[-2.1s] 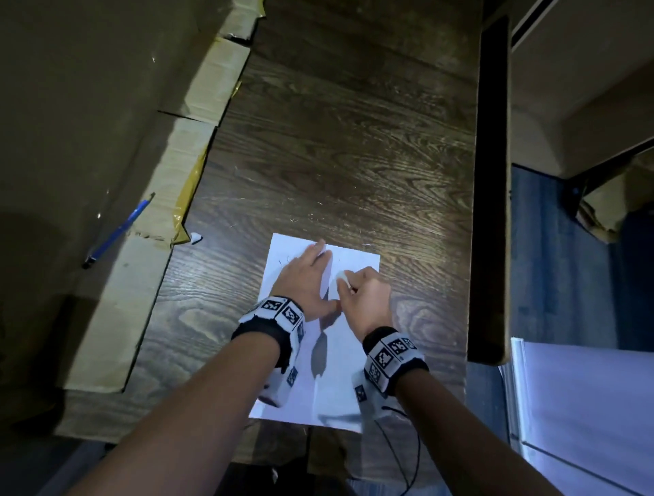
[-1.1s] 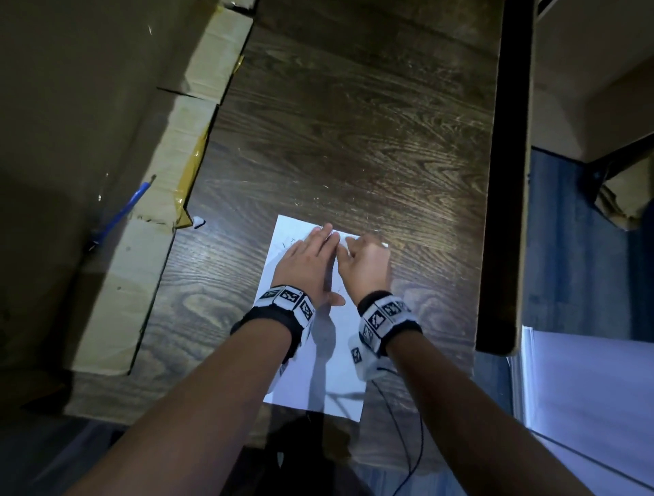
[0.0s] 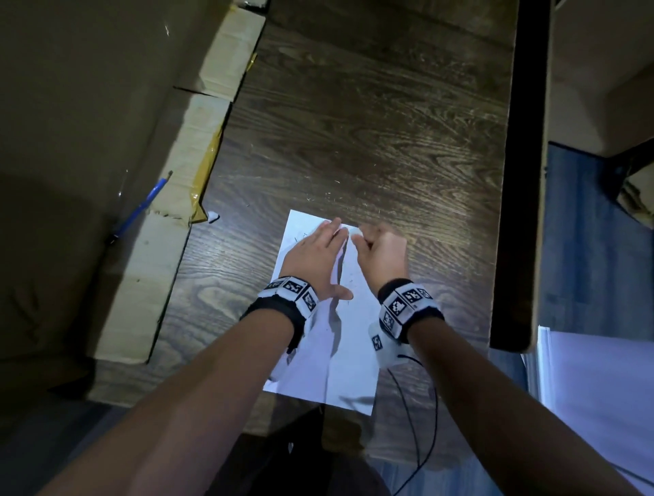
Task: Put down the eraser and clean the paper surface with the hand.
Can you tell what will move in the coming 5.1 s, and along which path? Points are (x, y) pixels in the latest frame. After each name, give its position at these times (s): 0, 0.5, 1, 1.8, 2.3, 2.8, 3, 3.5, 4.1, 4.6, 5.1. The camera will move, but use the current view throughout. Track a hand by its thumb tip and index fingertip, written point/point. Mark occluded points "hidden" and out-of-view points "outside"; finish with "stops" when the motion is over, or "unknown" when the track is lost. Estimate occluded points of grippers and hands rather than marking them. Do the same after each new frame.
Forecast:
white eraser: hidden (295, 253) (302, 255) (305, 266) (307, 274) (305, 268) (306, 265) (316, 264) (327, 280) (323, 302) (338, 275)
left hand: (356, 291)/(343, 222) (296, 311)/(294, 225) (298, 314)/(304, 229) (308, 307)/(309, 232) (307, 310)/(309, 232) (308, 314)/(309, 232) (308, 314)/(310, 231) (309, 313)/(309, 231) (313, 313)/(330, 243) (327, 315)/(341, 243) (332, 323)/(339, 242)
right hand: (359, 235)/(359, 241) (295, 257)/(300, 260) (304, 257)/(305, 263) (311, 278)/(324, 289) (312, 279)/(320, 288) (307, 270)/(319, 283) (308, 265)/(318, 277) (319, 268)/(328, 278) (332, 288)/(339, 301) (325, 304)/(337, 314) (338, 278)/(351, 291)

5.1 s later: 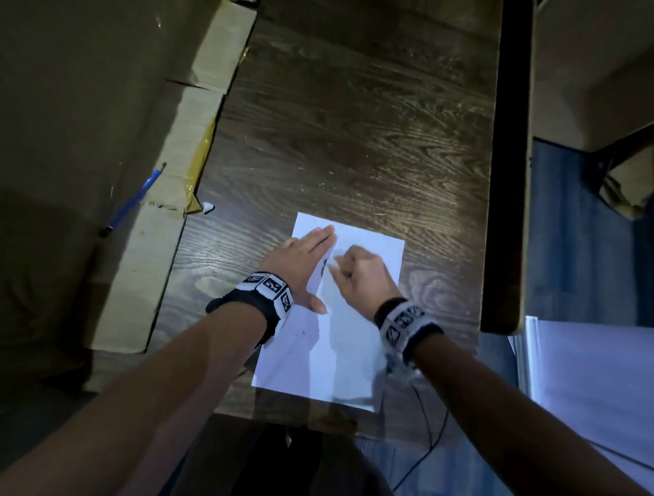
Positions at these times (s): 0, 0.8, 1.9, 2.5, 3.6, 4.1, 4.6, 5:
white eraser: (333, 263) (343, 252) (391, 210) stops
white sheet of paper: (330, 311) (330, 311) (330, 311) (336, 330) (413, 389) (408, 385) stops
left hand: (328, 311)/(333, 232) (328, 308)/(336, 231) (318, 314)/(308, 247) (308, 310)/(266, 279) (367, 398)/(366, 307) (356, 410)/(361, 311) stops
right hand: (334, 266)/(346, 277) (345, 253)/(356, 267) (379, 241)/(378, 236) (375, 284)/(390, 266) (431, 368)/(434, 347) (471, 383)/(484, 357) (458, 382)/(471, 354) (374, 347)/(385, 314)

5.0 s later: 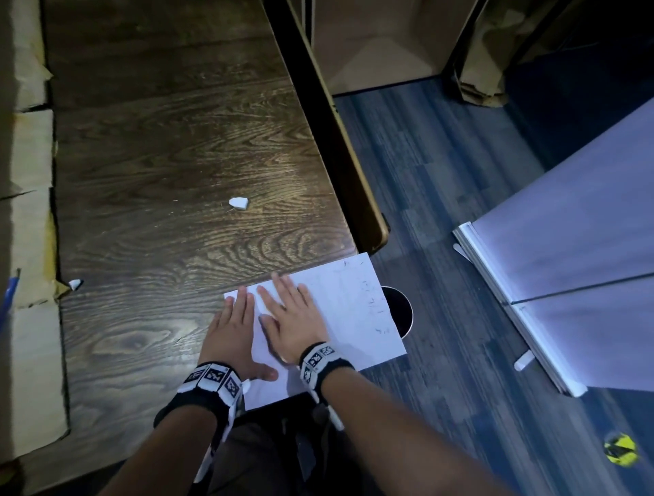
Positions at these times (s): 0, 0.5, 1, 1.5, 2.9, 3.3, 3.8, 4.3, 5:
right hand: (267, 314)/(266, 284) (277, 319)/(276, 289) (295, 335)/(290, 305) (321, 324)/(320, 294) (385, 288)/(398, 269) (361, 295)/(365, 272) (356, 280)/(363, 263) (363, 310)/(364, 283) (350, 332)/(361, 307)

